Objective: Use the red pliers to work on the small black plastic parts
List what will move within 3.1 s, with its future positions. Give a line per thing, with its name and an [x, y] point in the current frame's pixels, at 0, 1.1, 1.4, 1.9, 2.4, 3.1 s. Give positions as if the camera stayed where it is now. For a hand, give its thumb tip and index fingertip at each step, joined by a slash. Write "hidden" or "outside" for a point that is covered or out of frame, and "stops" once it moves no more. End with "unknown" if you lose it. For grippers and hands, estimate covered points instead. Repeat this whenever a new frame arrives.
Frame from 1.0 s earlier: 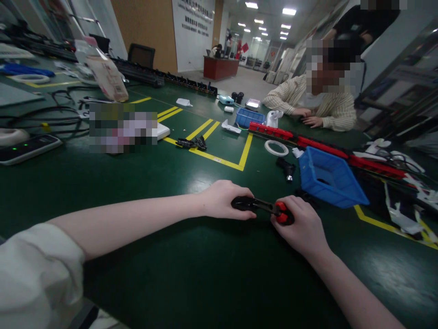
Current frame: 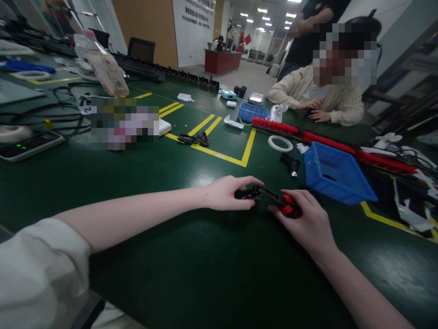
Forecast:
small black plastic part: [248, 194] [246, 204] stops
left hand: [254, 205]/[264, 187] [253, 233]/[254, 193] [252, 232]/[255, 194] [252, 234]/[260, 195] [256, 229]/[252, 200] [253, 231]/[258, 196]
right hand: [272, 208]/[280, 194] [273, 210]/[278, 203] [274, 211]/[280, 206] [273, 213]/[280, 210] [274, 211]/[282, 208] [276, 211]/[283, 208]

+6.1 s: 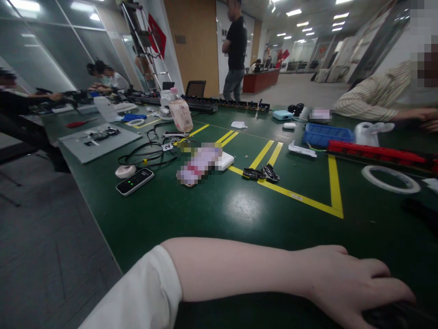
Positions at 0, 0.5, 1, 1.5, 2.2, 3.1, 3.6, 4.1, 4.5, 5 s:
small black plastic part: [389, 316] [380, 310] [380, 290] [357, 273] [347, 258] [347, 272] stops
left hand: outside/[414, 301] outside/[405, 295] outside/[391, 275] [361, 292]/[380, 277] [328, 241]/[360, 240] [368, 317]/[368, 261] [368, 319]/[369, 262] [366, 320]/[368, 259] [366, 316]/[375, 263] [373, 322]/[369, 264]

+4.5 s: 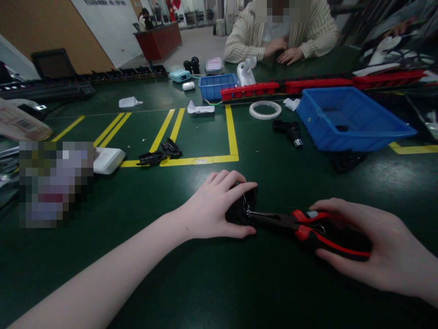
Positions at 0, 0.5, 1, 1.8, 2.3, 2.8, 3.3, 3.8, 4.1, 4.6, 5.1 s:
red and black long-nose pliers: [308, 228] [310, 228] [312, 227] [313, 225] [316, 224] [319, 223] [315, 225] [313, 225] [313, 225] [313, 229] [313, 230]
left hand: [255, 234]/[258, 186] [257, 236]/[254, 190] [259, 238]/[255, 187] [260, 238]/[258, 187] [260, 238]/[256, 186] [257, 237]/[255, 190] [258, 240]/[255, 190] [258, 240]/[256, 190] [259, 242]/[256, 190] [261, 249]/[258, 191] [261, 249]/[259, 191]
right hand: [318, 246]/[312, 211] [319, 246]/[314, 210] [320, 245]/[310, 209] [321, 245]/[312, 210] [323, 243]/[314, 209] [326, 240]/[317, 208] [323, 243]/[313, 210] [320, 243]/[311, 210] [322, 248]/[312, 210] stops

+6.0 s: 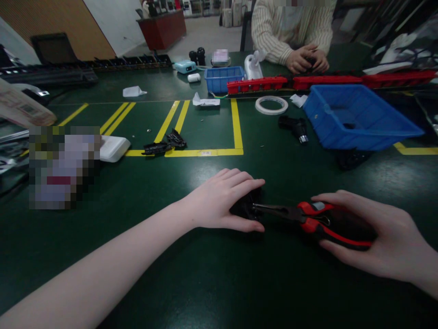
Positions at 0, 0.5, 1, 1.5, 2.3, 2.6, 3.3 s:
red and black long-nose pliers: [313, 218] [312, 209] [319, 210] [314, 211] stops
left hand: [263, 234]/[266, 184] [264, 230]/[254, 184] [247, 224]/[264, 190] [262, 226]/[253, 198] [261, 233]/[247, 200] [259, 228]/[248, 197] [263, 229]/[249, 199]
right hand: [318, 236]/[315, 203] [320, 230]/[314, 195] [324, 230]/[320, 195] [321, 231]/[316, 194] [321, 235]/[316, 199] [322, 235]/[316, 198] [325, 234]/[320, 198]

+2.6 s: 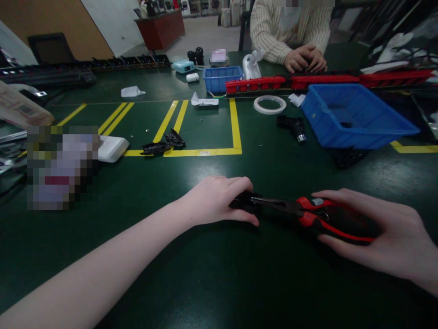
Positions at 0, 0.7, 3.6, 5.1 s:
red and black long-nose pliers: [311, 212] [312, 212] [308, 191] [310, 185]
small black plastic part: [245, 202] [245, 203] [240, 199] [240, 225]
right hand: [320, 233]/[314, 196] [323, 231]/[318, 196] [320, 199]/[321, 181] [330, 203]/[339, 148]

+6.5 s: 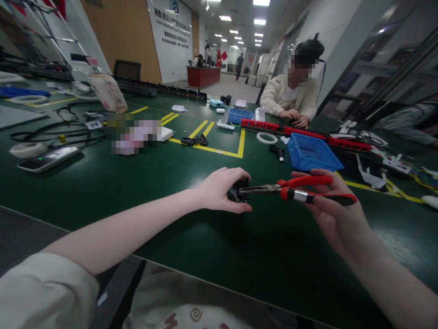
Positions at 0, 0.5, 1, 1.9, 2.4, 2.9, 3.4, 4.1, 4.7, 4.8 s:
red and black long-nose pliers: [292, 190] [288, 191] [283, 191] [271, 196] [270, 196] [275, 189] [271, 188] [279, 190] [274, 180] [276, 178]
small black plastic part: [239, 191] [238, 190] [239, 190] [236, 191] [236, 189] [236, 184] [237, 183] [239, 183] [235, 177] [238, 175]
left hand: [251, 210]/[249, 184] [252, 208]/[250, 184] [252, 205]/[249, 186] [247, 207]/[245, 184] [245, 205]/[247, 179] [241, 199]/[244, 184] [243, 199]/[244, 188] [242, 198]/[246, 189] [241, 187]/[245, 180] [240, 185]/[243, 178]
right hand: [307, 191]/[311, 174] [303, 192]/[310, 175] [301, 191]/[306, 181] [285, 198]/[291, 184] [285, 193]/[290, 182] [293, 178]/[292, 177] [267, 201]/[269, 182] [284, 194]/[275, 186] [269, 183]/[271, 175] [269, 181]/[271, 172]

